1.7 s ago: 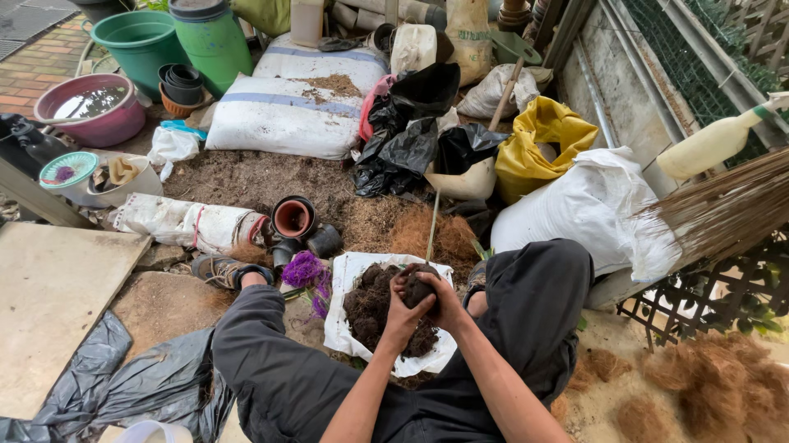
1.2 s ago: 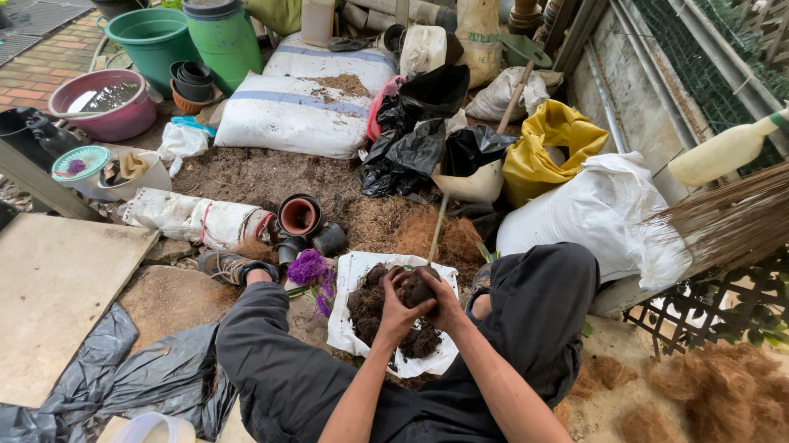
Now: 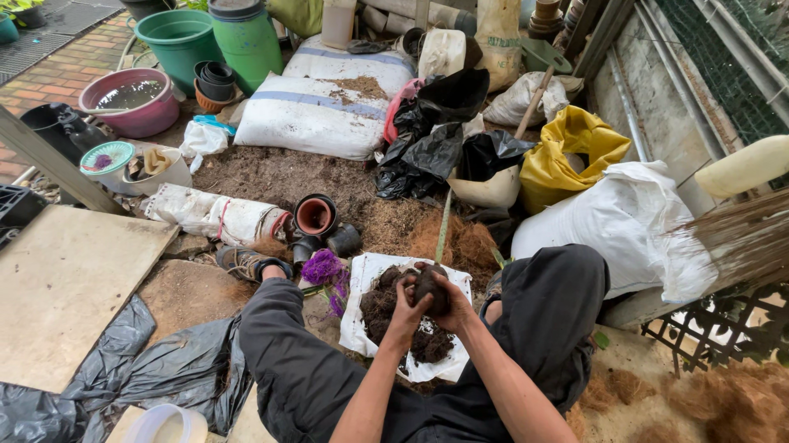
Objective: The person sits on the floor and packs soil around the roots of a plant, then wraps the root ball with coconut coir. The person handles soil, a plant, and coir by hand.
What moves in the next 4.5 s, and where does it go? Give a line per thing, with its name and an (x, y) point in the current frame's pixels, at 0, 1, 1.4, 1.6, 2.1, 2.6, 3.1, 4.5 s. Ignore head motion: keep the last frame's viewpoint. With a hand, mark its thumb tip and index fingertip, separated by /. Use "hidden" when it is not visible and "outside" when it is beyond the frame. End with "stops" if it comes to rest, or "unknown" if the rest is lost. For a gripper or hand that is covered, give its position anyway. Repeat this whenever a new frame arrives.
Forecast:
soil root ball with a long green leaf: (429, 289) (431, 293) (424, 296) (425, 296) (410, 291) (421, 295) (412, 295) (414, 304)
left hand: (430, 295)/(414, 276) (426, 294)/(413, 274) (424, 296)/(392, 273) (431, 297)/(400, 275) (386, 287)/(407, 278) (414, 283)/(408, 280) (410, 284)/(405, 280) (400, 285)/(418, 286)
right hand: (435, 276)/(417, 271) (429, 275)/(424, 274) (421, 283)/(417, 275) (420, 277)/(414, 276) (419, 278)/(410, 271) (426, 269)/(418, 271) (418, 275)/(407, 269) (419, 280)/(409, 281)

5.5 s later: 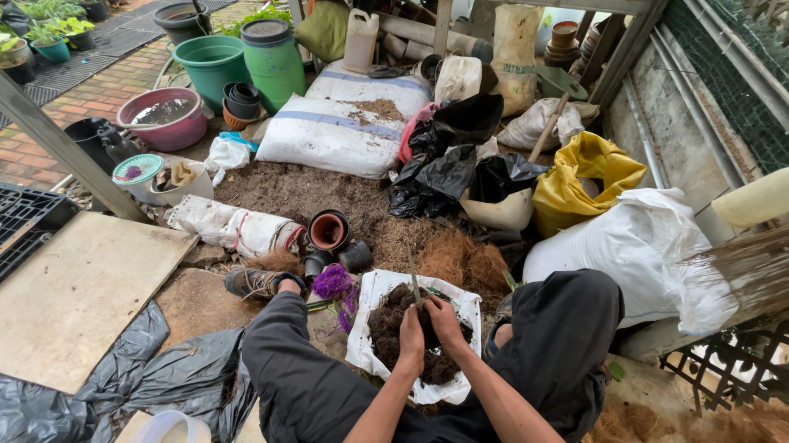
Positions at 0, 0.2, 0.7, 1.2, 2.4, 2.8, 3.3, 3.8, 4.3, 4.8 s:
soil root ball with a long green leaf: (425, 324) (426, 324) (426, 323) (427, 321) (429, 317) (427, 313) (430, 313) (436, 314) (433, 309) (427, 309)
left hand: (411, 305)/(421, 305) (411, 304)/(424, 306) (416, 305)/(418, 311) (419, 304)/(417, 307) (414, 298)/(421, 296) (416, 297)/(404, 292) (412, 296)/(408, 298) (419, 300)/(417, 295) (429, 308)/(412, 293) (452, 320)/(415, 288)
right hand: (424, 300)/(418, 304) (425, 300)/(418, 301) (423, 301)/(416, 306) (423, 301)/(416, 305) (425, 297)/(427, 294) (428, 294)/(418, 288) (436, 298)/(426, 294) (432, 296)/(429, 292) (433, 292)/(425, 282) (429, 298)/(422, 289)

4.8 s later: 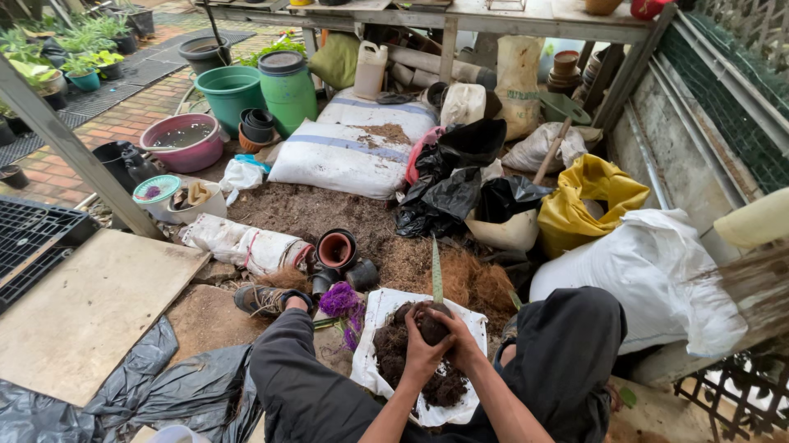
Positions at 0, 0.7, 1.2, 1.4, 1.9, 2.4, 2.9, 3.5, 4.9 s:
soil root ball with a long green leaf: (433, 324) (434, 322) (438, 329) (442, 331) (426, 325) (430, 329) (430, 331) (420, 321) (413, 329)
left hand: (457, 335)/(421, 303) (442, 323)/(422, 307) (432, 319)/(419, 312) (437, 320)/(415, 305) (402, 321)/(426, 314) (411, 314)/(407, 310) (407, 316)/(408, 314) (403, 312)/(398, 305) (383, 321)/(404, 313)
right hand: (434, 313)/(428, 304) (443, 304)/(436, 297) (444, 306)/(426, 300) (447, 306)/(439, 307) (421, 317)/(418, 300) (429, 310)/(423, 307) (425, 312)/(418, 308) (424, 313)/(419, 303) (411, 327)/(410, 312)

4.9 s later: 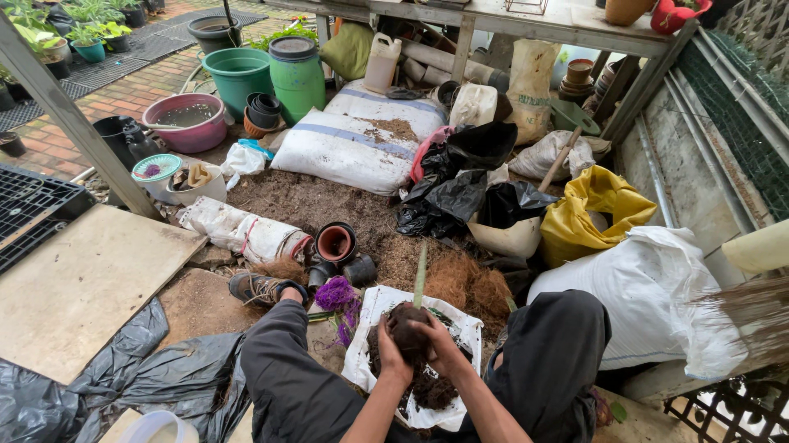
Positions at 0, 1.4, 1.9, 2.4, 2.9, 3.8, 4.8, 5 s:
left hand: (380, 318)/(402, 311) (390, 318)/(406, 313) (393, 323)/(409, 323) (384, 324)/(408, 317) (389, 316)/(395, 312) (379, 313)/(398, 311) (400, 313)/(410, 312) (398, 313)/(409, 312)
right hand: (409, 327)/(409, 311) (413, 318)/(415, 308) (420, 317)/(419, 310) (411, 325)/(408, 302) (421, 314)/(418, 307) (407, 330)/(413, 305) (419, 316)/(414, 313) (417, 314)/(416, 311)

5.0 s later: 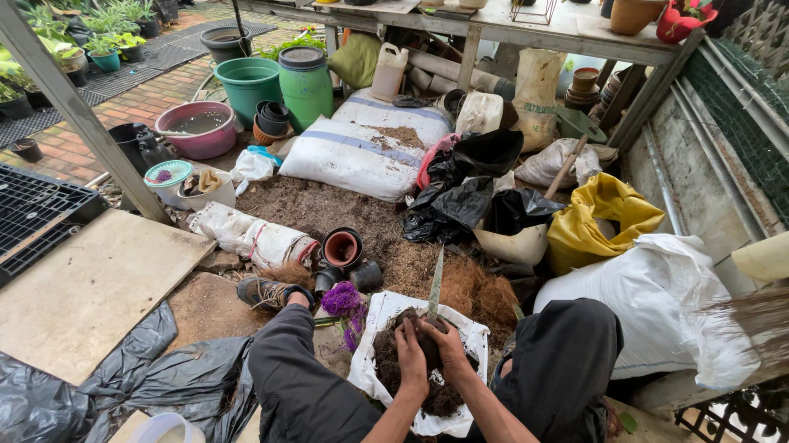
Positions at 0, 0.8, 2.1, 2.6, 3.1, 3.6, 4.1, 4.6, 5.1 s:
soil root ball with a long green leaf: (429, 341) (427, 338) (411, 345) (419, 342) (408, 333) (436, 334) (432, 324) (440, 319) (446, 312)
left hand: (403, 321)/(415, 320) (402, 326)/(412, 323) (388, 327)/(404, 317) (388, 326)/(408, 324) (393, 309)/(399, 306) (446, 320)/(440, 316) (419, 302)/(424, 290) (411, 306)/(430, 290) (453, 318)/(431, 291)
right hand: (423, 322)/(422, 319) (422, 328)/(422, 318) (435, 318)/(411, 316) (411, 337)/(418, 323) (426, 324)/(438, 306) (459, 315)/(436, 308) (458, 312)/(446, 300) (468, 313)/(448, 306) (477, 305)/(459, 296)

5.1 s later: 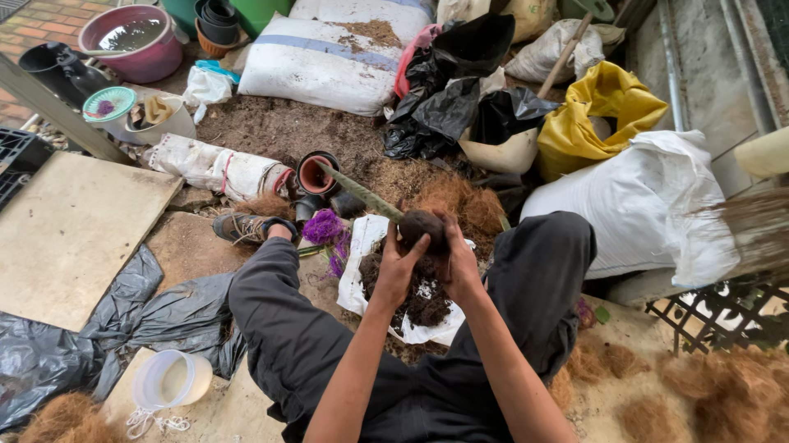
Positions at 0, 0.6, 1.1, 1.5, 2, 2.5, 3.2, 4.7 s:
soil root ball with a long green leaf: (420, 233) (472, 269) (587, 362) (596, 347) (585, 326) (575, 325) (550, 311) (568, 330)
clump of brown coconut coir: (561, 388) (561, 388) (561, 388) (561, 388) (561, 388) (561, 388) (581, 382) (692, 379)
left hand: (427, 239)/(405, 212) (491, 294)/(467, 244) (576, 381)/(598, 352) (622, 374)/(604, 326) (599, 342)/(584, 306) (591, 343)/(574, 307) (568, 324)/(545, 291) (573, 296)/(584, 307)
right hand: (453, 223)/(435, 214) (504, 244)/(472, 228) (628, 345)/(576, 312) (637, 354)/(608, 330) (567, 380)/(565, 378) (498, 359)/(523, 357) (559, 375)/(576, 376) (709, 427)/(704, 382)

